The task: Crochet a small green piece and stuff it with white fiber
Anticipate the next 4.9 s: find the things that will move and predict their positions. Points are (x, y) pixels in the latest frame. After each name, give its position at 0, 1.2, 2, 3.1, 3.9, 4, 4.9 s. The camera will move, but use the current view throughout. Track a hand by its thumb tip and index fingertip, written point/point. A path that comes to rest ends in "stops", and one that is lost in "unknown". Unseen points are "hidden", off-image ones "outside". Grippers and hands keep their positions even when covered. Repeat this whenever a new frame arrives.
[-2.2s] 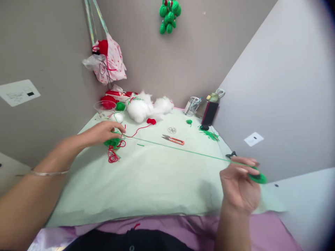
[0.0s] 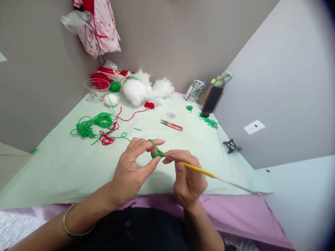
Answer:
small green crochet piece: (157, 154) (163, 160) (160, 156) (160, 157) (157, 153) (160, 156) (161, 158)
yellow-handled crochet hook: (199, 170) (192, 151) (193, 157) (194, 148) (202, 166) (201, 156) (191, 148)
left hand: (161, 156)/(165, 144) (169, 161)/(171, 142) (168, 155)/(162, 132) (161, 154)/(164, 141) (161, 150)/(164, 139) (162, 151)/(164, 137) (162, 156)/(165, 143)
right hand: (176, 163)/(169, 156) (185, 150)/(177, 149) (171, 154)/(164, 151) (184, 147)/(175, 150) (179, 156)/(170, 153) (181, 152)/(171, 152) (180, 148)/(172, 149)

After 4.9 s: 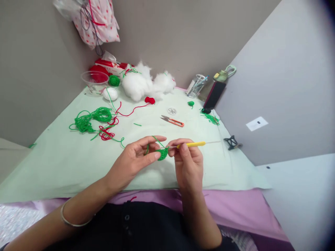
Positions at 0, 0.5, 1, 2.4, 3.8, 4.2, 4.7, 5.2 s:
small green crochet piece: (162, 154) (156, 152) (159, 150) (159, 153) (162, 152) (160, 153) (159, 156) (155, 158)
yellow-handled crochet hook: (193, 144) (200, 155) (205, 160) (198, 146) (194, 154) (198, 150) (198, 150) (193, 147)
right hand: (182, 143)/(173, 145) (180, 152)/(171, 151) (184, 153)/(175, 150) (187, 146)/(177, 148) (175, 149)/(168, 146) (183, 147)/(175, 147) stops

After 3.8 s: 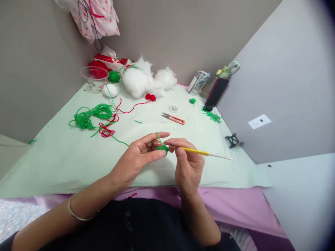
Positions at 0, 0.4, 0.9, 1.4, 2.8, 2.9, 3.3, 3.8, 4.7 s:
small green crochet piece: (162, 149) (161, 150) (159, 153) (155, 156) (158, 158) (156, 158) (160, 153) (157, 149) (160, 154)
yellow-handled crochet hook: (196, 151) (200, 147) (199, 148) (195, 145) (200, 147) (198, 146) (200, 148) (203, 153) (203, 161)
left hand: (168, 151)/(169, 134) (163, 150)/(168, 134) (162, 148)/(170, 138) (159, 149)/(171, 140) (165, 152)/(174, 139) (163, 152)/(174, 141) (165, 150)/(170, 137) (167, 151)/(168, 137) (165, 147)/(161, 148)
right hand: (176, 146)/(169, 143) (185, 144)/(176, 144) (184, 144)/(178, 145) (186, 143)/(180, 146) (187, 145)/(179, 147) (187, 144)/(179, 147) (188, 145)/(181, 146) (187, 148)/(180, 148) (183, 151)/(177, 150)

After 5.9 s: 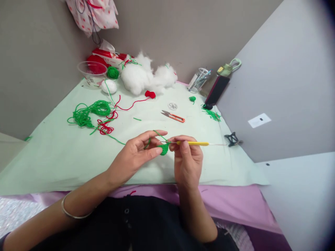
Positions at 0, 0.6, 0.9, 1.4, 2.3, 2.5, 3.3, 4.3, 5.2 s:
yellow-handled crochet hook: (195, 144) (203, 156) (183, 175) (200, 151) (198, 139) (204, 149) (174, 172) (200, 142) (196, 148)
right hand: (182, 141)/(176, 140) (180, 151)/(172, 145) (169, 153)/(163, 148) (179, 145)/(172, 143) (188, 139)/(179, 141) (183, 146)/(174, 143) (168, 150)/(163, 145) (188, 141)/(179, 142) (180, 143)/(173, 140)

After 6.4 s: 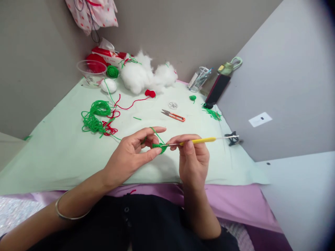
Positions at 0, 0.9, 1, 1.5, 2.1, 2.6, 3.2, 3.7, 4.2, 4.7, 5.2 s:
small green crochet piece: (160, 148) (160, 143) (161, 144) (160, 154) (167, 149) (159, 148) (158, 146) (161, 149) (163, 151) (161, 151) (158, 149)
yellow-handled crochet hook: (200, 141) (198, 147) (199, 146) (194, 137) (197, 143) (200, 144) (205, 151) (171, 174) (199, 144) (193, 137) (201, 152)
left hand: (163, 148)/(165, 130) (165, 144)/(167, 127) (166, 144)/(166, 126) (163, 152)/(172, 132) (168, 150)/(169, 131) (163, 149)/(166, 132) (164, 143)/(166, 130) (165, 143)/(166, 128) (163, 147)/(169, 132) (165, 152)/(169, 131) (160, 150)/(166, 134)
right hand: (187, 140)/(177, 141) (180, 142)/(173, 139) (180, 141)/(174, 139) (185, 136)/(179, 140) (184, 140)/(178, 139) (186, 143)/(176, 143) (186, 146)/(178, 143) (160, 152)/(158, 146) (185, 142)/(177, 142) (186, 137)/(178, 141) (180, 150)/(169, 149)

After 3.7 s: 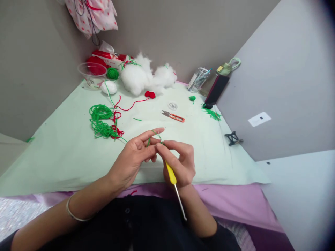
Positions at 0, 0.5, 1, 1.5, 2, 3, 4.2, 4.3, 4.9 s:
yellow-handled crochet hook: (171, 174) (198, 144) (193, 137) (200, 152) (178, 183) (194, 140) (172, 181) (188, 173) (182, 168)
loose green yarn bundle: (102, 121) (102, 121) (102, 121) (102, 121) (102, 121) (102, 121) (102, 121) (110, 127) (110, 128)
left hand: (165, 144)/(166, 129) (164, 147)/(169, 133) (166, 152)/(169, 132) (161, 151)/(166, 134) (159, 149)/(163, 128) (162, 153)/(173, 138) (165, 149)/(163, 128) (165, 147)/(166, 132) (163, 143)/(167, 133)
right hand: (161, 153)/(158, 146) (184, 142)/(177, 142) (186, 137)/(178, 141) (180, 150)/(169, 149) (163, 154)/(155, 153) (186, 140)/(178, 144) (165, 157)/(160, 151) (171, 155)/(166, 149) (169, 151)/(164, 146)

